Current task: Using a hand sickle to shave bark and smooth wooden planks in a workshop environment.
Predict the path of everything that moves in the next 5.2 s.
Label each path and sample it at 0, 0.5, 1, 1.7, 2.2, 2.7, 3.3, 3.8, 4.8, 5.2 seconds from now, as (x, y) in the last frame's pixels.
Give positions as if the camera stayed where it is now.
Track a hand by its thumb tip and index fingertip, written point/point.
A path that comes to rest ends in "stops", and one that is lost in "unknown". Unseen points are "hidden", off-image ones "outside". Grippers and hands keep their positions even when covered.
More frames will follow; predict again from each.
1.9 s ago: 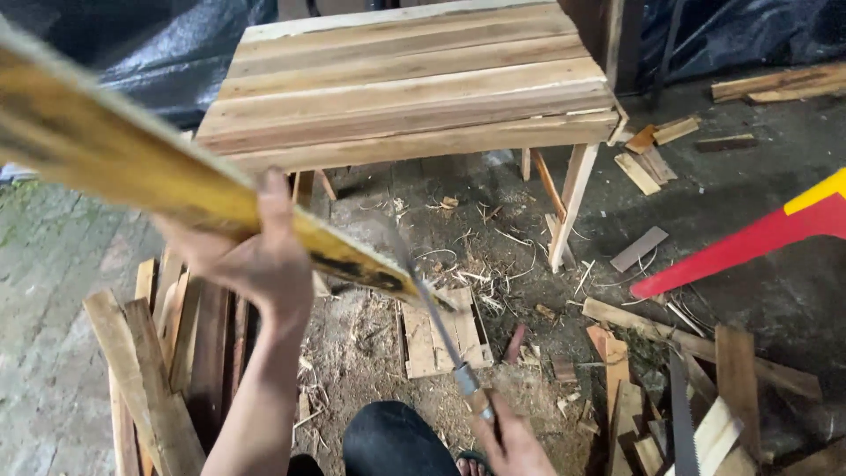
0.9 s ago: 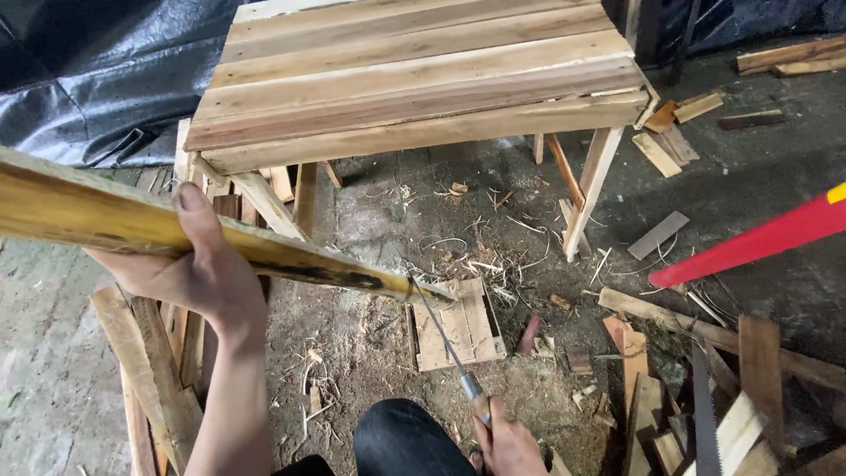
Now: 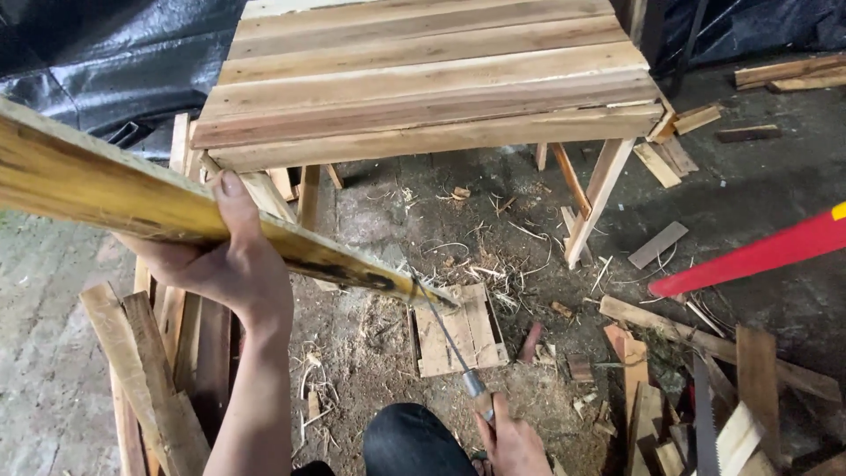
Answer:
long yellowish wooden plank: (218, 219) (224, 217) (222, 223) (222, 231) (226, 223) (227, 209) (231, 202) (234, 206) (227, 221) (267, 228)
hand sickle with wooden handle: (457, 353) (461, 349) (432, 357) (445, 352) (453, 351) (454, 345) (452, 333) (459, 342) (476, 352) (481, 348)
left hand: (228, 174)/(118, 184) (245, 193)/(121, 187) (231, 188)/(106, 202) (256, 207)/(138, 200) (288, 204)/(200, 195) (304, 206)/(198, 187) (320, 200)/(187, 188) (284, 174)/(199, 180) (235, 181)/(122, 189) (327, 203)/(229, 266)
right hand: (477, 418)/(490, 401) (485, 412)/(492, 400) (462, 436)/(478, 415) (477, 429)/(493, 398) (484, 426)/(501, 393) (482, 426)/(492, 394) (480, 408)/(492, 389) (482, 408)/(492, 394) (501, 400)/(483, 411) (495, 389)/(497, 420)

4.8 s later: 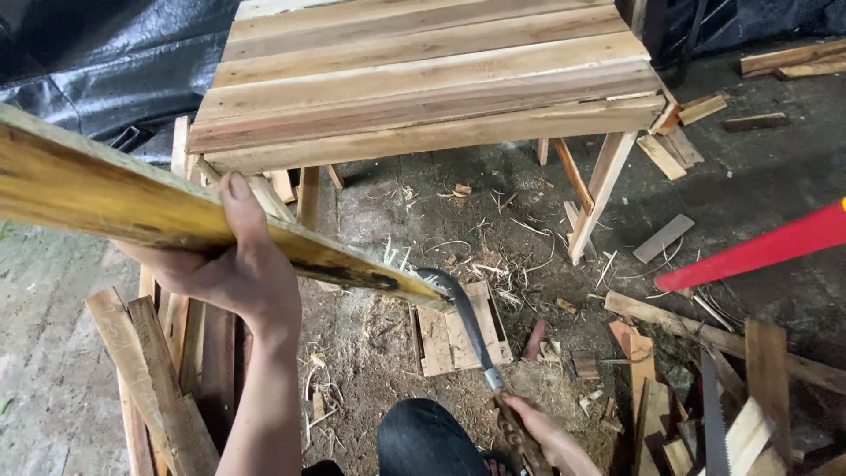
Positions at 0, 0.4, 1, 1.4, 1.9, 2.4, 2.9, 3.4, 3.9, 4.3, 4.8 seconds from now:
long yellowish wooden plank: (225, 225) (261, 232) (261, 217) (249, 216) (254, 219) (250, 218) (256, 220) (250, 237) (239, 242) (238, 235) (246, 239)
hand sickle with wooden handle: (481, 350) (486, 347) (480, 345) (479, 347) (471, 344) (467, 346) (462, 347) (483, 342) (468, 345) (463, 342) (472, 345)
left hand: (231, 184)/(117, 195) (323, 205)/(220, 273) (274, 184)/(186, 230) (273, 186)/(186, 231) (308, 199)/(198, 253) (310, 196)/(192, 251) (315, 213)/(189, 199) (287, 221)/(193, 244) (330, 232)/(255, 215) (327, 228)/(214, 220) (346, 237)/(203, 239)
right hand: (506, 399)/(488, 410) (500, 388)/(503, 419) (491, 372)/(487, 395) (494, 378)/(490, 403) (489, 382)/(487, 410) (489, 396)/(482, 418) (497, 400)/(483, 427) (503, 391)/(503, 419) (493, 398)/(491, 423) (490, 399)/(481, 420) (504, 409)/(512, 440)

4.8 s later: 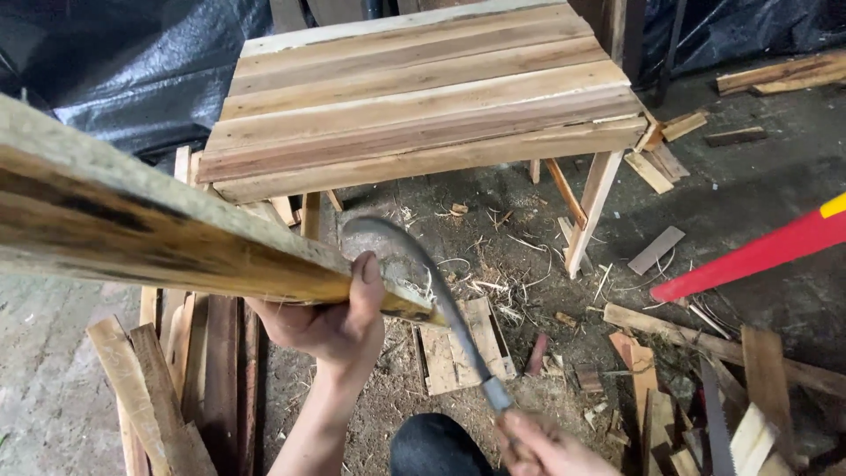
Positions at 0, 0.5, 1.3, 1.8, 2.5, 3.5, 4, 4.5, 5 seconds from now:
long yellowish wooden plank: (264, 262) (267, 249) (260, 247) (270, 252) (272, 265) (270, 263) (280, 258) (267, 259) (265, 280)
hand sickle with wooden handle: (476, 358) (493, 336) (479, 345) (473, 350) (486, 338) (494, 336) (459, 347) (450, 360) (497, 348)
left hand: (356, 256)/(227, 262) (364, 247)/(235, 290) (343, 246)/(240, 236) (364, 253)/(228, 255) (341, 252)/(276, 246) (346, 261)/(245, 244) (360, 260)/(233, 263) (351, 260)/(228, 243) (350, 263)/(251, 281)
right hand: (510, 421)/(519, 452) (514, 399)/(498, 415) (503, 391)/(499, 419) (500, 392)/(475, 376) (508, 388)/(510, 420) (519, 391)/(507, 413) (484, 392)/(560, 351) (484, 422)/(482, 445) (526, 402)/(507, 425)

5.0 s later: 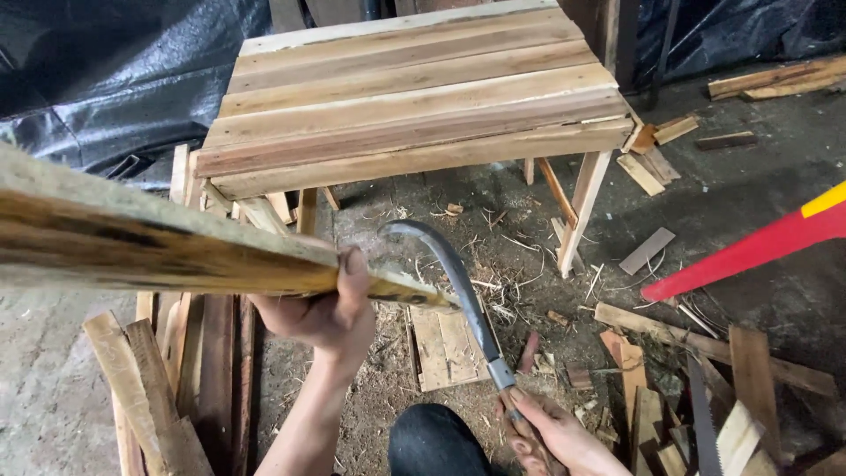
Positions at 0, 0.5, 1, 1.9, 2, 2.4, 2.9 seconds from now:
long yellowish wooden plank: (258, 264) (238, 275) (227, 274) (223, 250) (225, 249) (221, 239) (226, 226)
hand sickle with wooden handle: (486, 341) (449, 345) (464, 333) (452, 332) (441, 346) (462, 344) (463, 349)
left hand: (340, 251)/(244, 263) (301, 252)/(215, 281) (321, 253)/(267, 261) (313, 260)/(212, 245) (311, 260)/(213, 243) (304, 234)/(196, 239) (295, 220)/(192, 234)
right hand: (514, 393)/(495, 415) (485, 404)/(467, 425) (490, 378)/(477, 405) (478, 410)/(478, 392) (474, 423)/(475, 388) (484, 410)/(485, 398) (488, 404)/(492, 381)

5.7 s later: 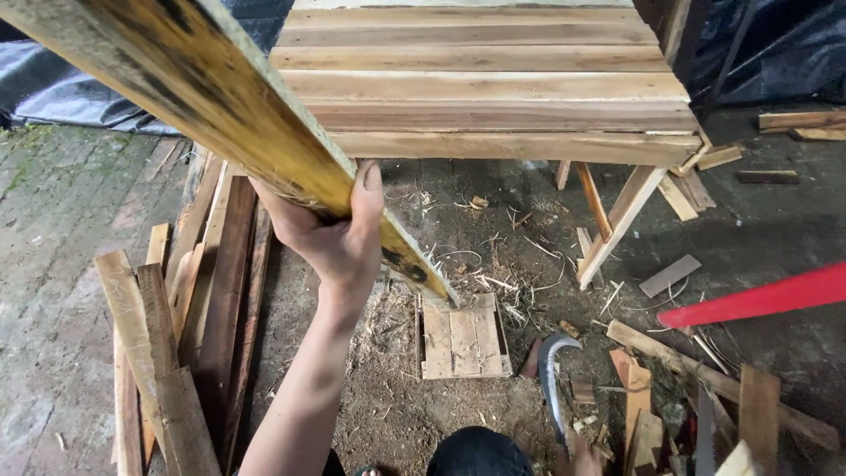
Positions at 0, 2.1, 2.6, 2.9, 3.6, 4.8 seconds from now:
long yellowish wooden plank: (304, 165) (491, 300) (344, 294) (358, 286) (343, 305) (348, 301)
hand sickle with wooden handle: (555, 413) outside stops
left hand: (368, 169)/(243, 148) (188, 272)/(207, 295) (80, 285)/(84, 273) (144, 283)/(138, 260) (118, 287)/(122, 264) (108, 274)/(139, 257)
right hand: (561, 434)/(563, 420) (621, 280)/(611, 262) (509, 288)/(488, 308) (493, 308)/(487, 320) (433, 319)/(422, 308) (469, 313)/(476, 275)

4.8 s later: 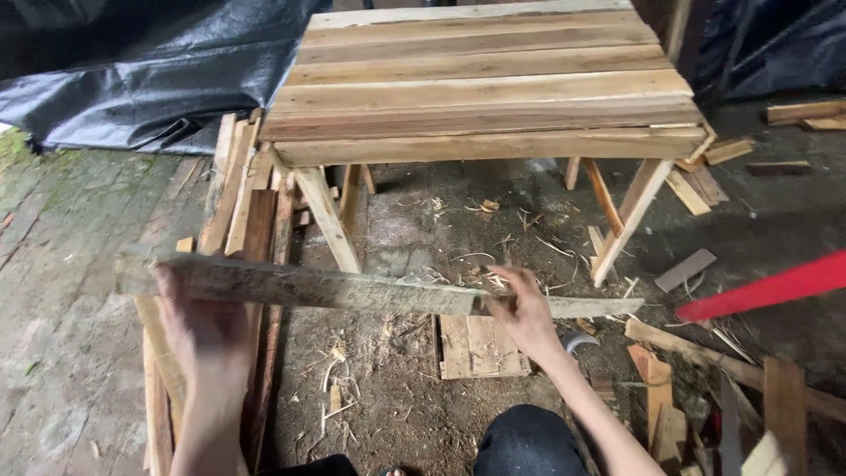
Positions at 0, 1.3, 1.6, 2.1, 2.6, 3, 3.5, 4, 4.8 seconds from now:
long yellowish wooden plank: (370, 292) (449, 260) (449, 264) (440, 262) (446, 263) (448, 267) (458, 271) (461, 271) (455, 264)
hand sickle with wooden handle: (576, 346) (576, 346) (576, 346) (576, 346) (608, 407) (694, 391) (427, 334) (486, 337) (494, 347)
left hand: (160, 266)/(184, 252) (284, 252)/(293, 240) (285, 253)/(290, 242) (276, 246)/(272, 239) (281, 247)/(275, 250) (298, 260)/(291, 254) (304, 266)/(327, 302) (310, 265)/(326, 295) (304, 264)/(312, 271)
right hand: (484, 304)/(490, 267) (541, 291)/(547, 253) (523, 299)/(532, 267) outside outside (644, 450)/(671, 432) (480, 401)/(487, 375) (520, 391)/(525, 363) (517, 415)/(524, 388)

